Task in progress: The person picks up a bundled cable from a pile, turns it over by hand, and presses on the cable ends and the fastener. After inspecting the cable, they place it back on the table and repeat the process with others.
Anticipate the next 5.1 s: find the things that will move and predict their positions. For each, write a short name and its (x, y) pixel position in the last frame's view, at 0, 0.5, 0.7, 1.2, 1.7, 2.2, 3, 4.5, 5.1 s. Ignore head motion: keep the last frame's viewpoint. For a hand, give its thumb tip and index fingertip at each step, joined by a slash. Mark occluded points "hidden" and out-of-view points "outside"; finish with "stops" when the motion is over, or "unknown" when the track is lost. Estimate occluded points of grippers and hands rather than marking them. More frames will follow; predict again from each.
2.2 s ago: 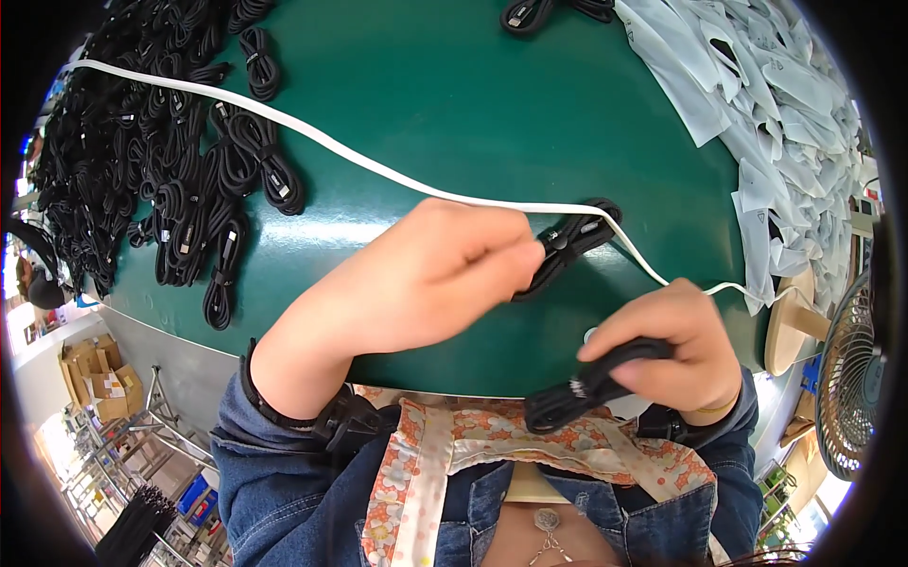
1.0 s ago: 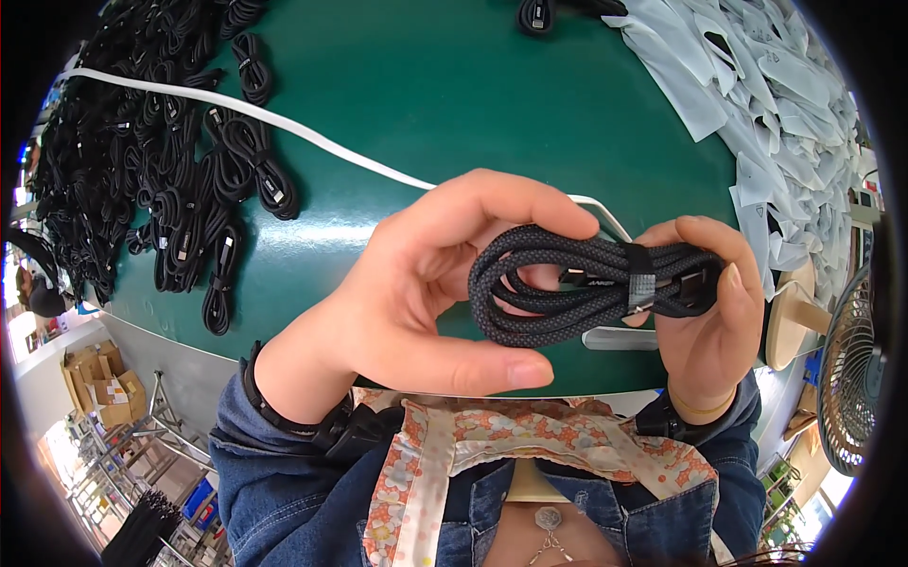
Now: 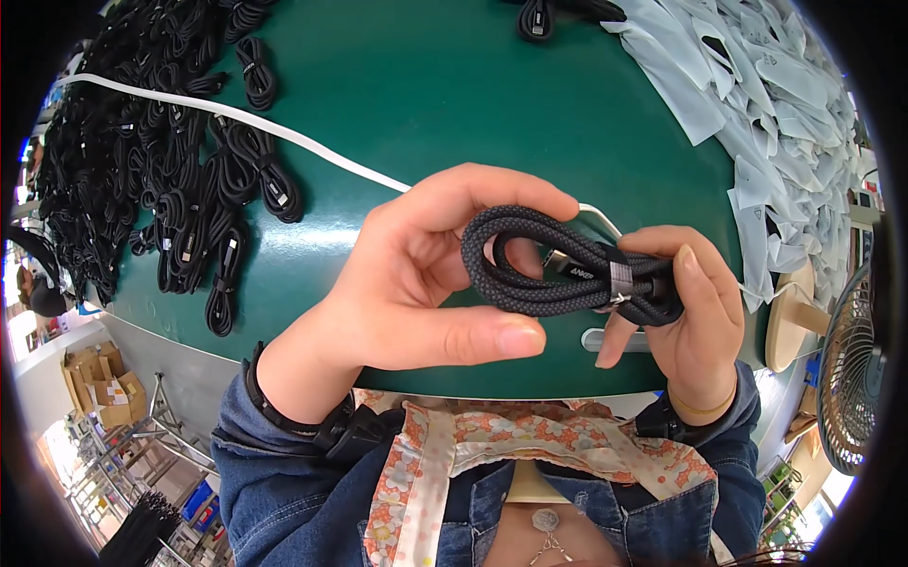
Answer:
bundled black braided cable: (573, 266) (574, 232) (574, 235) (575, 231) (576, 271) (576, 399) (577, 48) stops
bundled black braided cable: (275, 179) (275, 179) (275, 179) (275, 179) (275, 179) (275, 179) (434, 211) (588, 271) (582, 219)
left hand: (563, 345)/(542, 177) (528, 264)/(520, 157) (526, 280)/(521, 148) (526, 281)/(508, 135) (514, 237)/(523, 211) (532, 267)/(495, 325) (409, 269)/(398, 259) (540, 301)/(545, 225) (518, 211)/(521, 217)
right hand: (699, 243)/(630, 234) (662, 319)/(668, 246) (661, 307)/(680, 223) (671, 296)/(697, 201) (690, 319)/(672, 230) (626, 352)/(585, 297) (686, 251)/(652, 212) (716, 264)/(663, 215) (711, 311)/(686, 209)

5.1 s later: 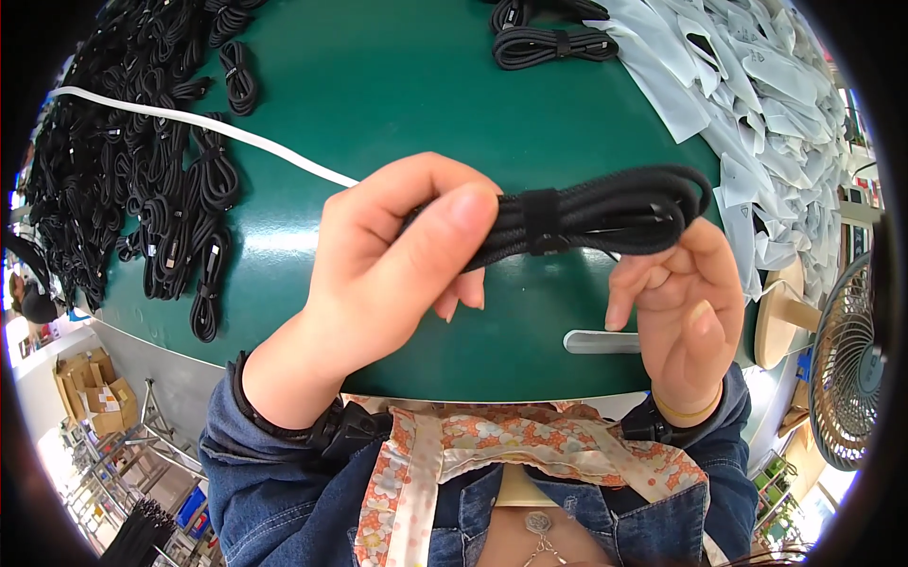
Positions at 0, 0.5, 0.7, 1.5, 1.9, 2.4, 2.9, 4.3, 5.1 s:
bundled black braided cable: (556, 221) (577, 262) (579, 263) (528, 332) (588, 46) (567, 10) stops
bundled black braided cable: (210, 288) (210, 288) (210, 288) (210, 288) (210, 288) (210, 288) (210, 288) (554, 270) (568, 247)
left hand: (489, 214)/(495, 220) (495, 206)/(527, 256) (501, 214)/(526, 260) (438, 206)/(464, 218) (318, 320)/(329, 256) unknown
right hand: (694, 313)/(668, 209) (682, 297)/(667, 219) (679, 298)/(660, 225) (573, 351)/(567, 320) (714, 211)/(690, 125) (650, 171)/(619, 113) (665, 172)/(622, 116) (632, 313)/(619, 208) (642, 308)/(639, 220)

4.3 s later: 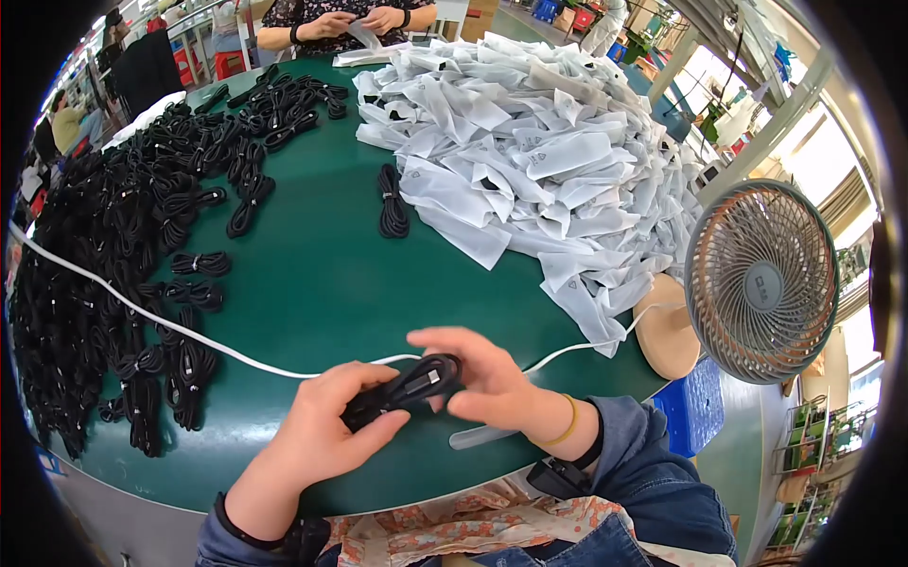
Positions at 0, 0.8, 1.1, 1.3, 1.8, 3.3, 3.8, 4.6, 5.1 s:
bundled black braided cable: (402, 391) (396, 373) (388, 371) (389, 381) (391, 383) (386, 396) (370, 396) (386, 378) (373, 241)
left hand: (392, 416)/(390, 374) (365, 406)/(345, 333) (369, 405)/(342, 324) (371, 425)/(337, 338) (377, 428)/(343, 357) (386, 433)/(343, 360) (326, 360)/(347, 351) (374, 412)/(345, 337) (255, 472)/(222, 432)
right hand: (447, 397)/(416, 342) (453, 392)/(434, 343) (454, 406)/(436, 343) (459, 411)/(440, 343) (460, 404)/(443, 334) (444, 405)/(418, 349) (461, 420)/(437, 349) (469, 417)/(444, 336) (468, 337)/(452, 279)

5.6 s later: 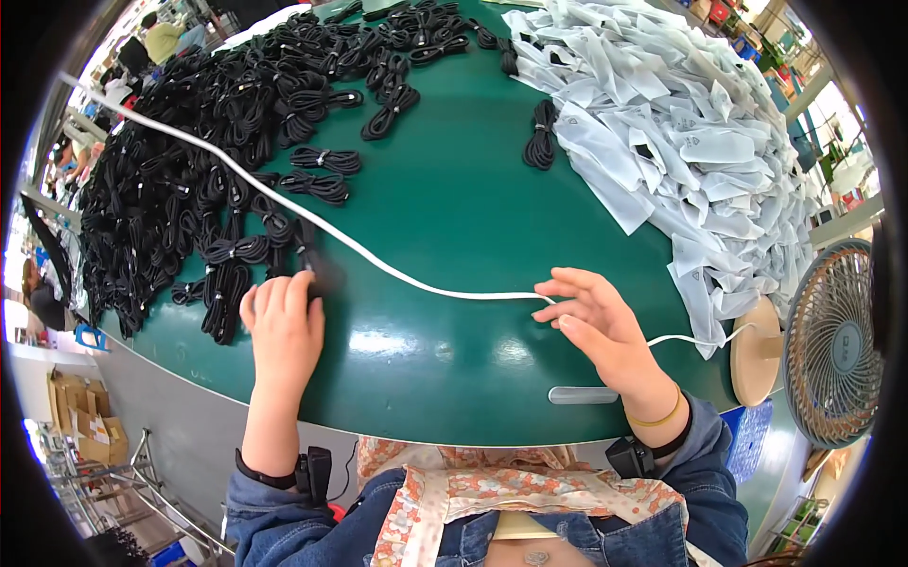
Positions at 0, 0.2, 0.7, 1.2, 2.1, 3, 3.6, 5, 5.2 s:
bundled black braided cable: (302, 262) (329, 284) (368, 315) (550, 304) (543, 298) (539, 324) (541, 322) hidden hidden
bundled black braided cable: hidden hidden hidden (338, 307) (338, 307) (338, 307) (338, 307) (504, 313) (512, 311)
left hand: (318, 305)/(307, 280) (330, 306)/(326, 283) (372, 338)/(375, 314) (513, 350)/(511, 244) (504, 318)/(488, 238) (513, 374)/(518, 286) (515, 369)/(519, 288) (493, 370)/(498, 283) (482, 353)/(476, 252)
right hand: (568, 322)/(558, 274) (570, 326)/(558, 285) (572, 335)/(557, 298) (617, 325)/(601, 277) (604, 370)/(616, 269) (593, 358)/(602, 298) (594, 356)/(610, 282) (563, 367)/(553, 301) (570, 376)/(563, 299)

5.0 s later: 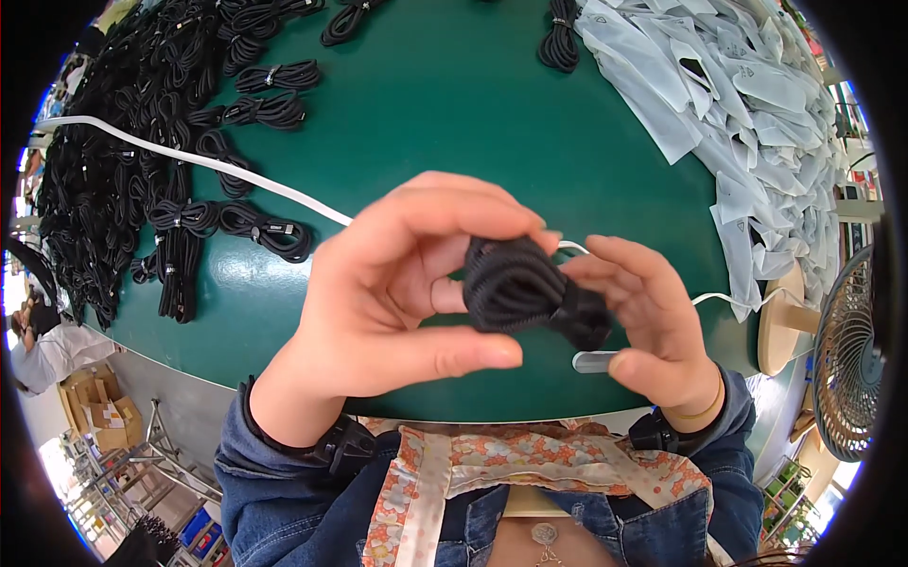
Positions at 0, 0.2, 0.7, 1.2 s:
bundled black braided cable: (536, 292) (545, 281) (560, 278) (567, 280)
left hand: (518, 382)/(528, 243) (503, 369)/(489, 189) (503, 355)/(485, 190) (518, 336)/(484, 178)
right hand: (604, 351)/(597, 258) (614, 365)/(609, 254) (626, 380)/(649, 257) (637, 381)/(649, 261)

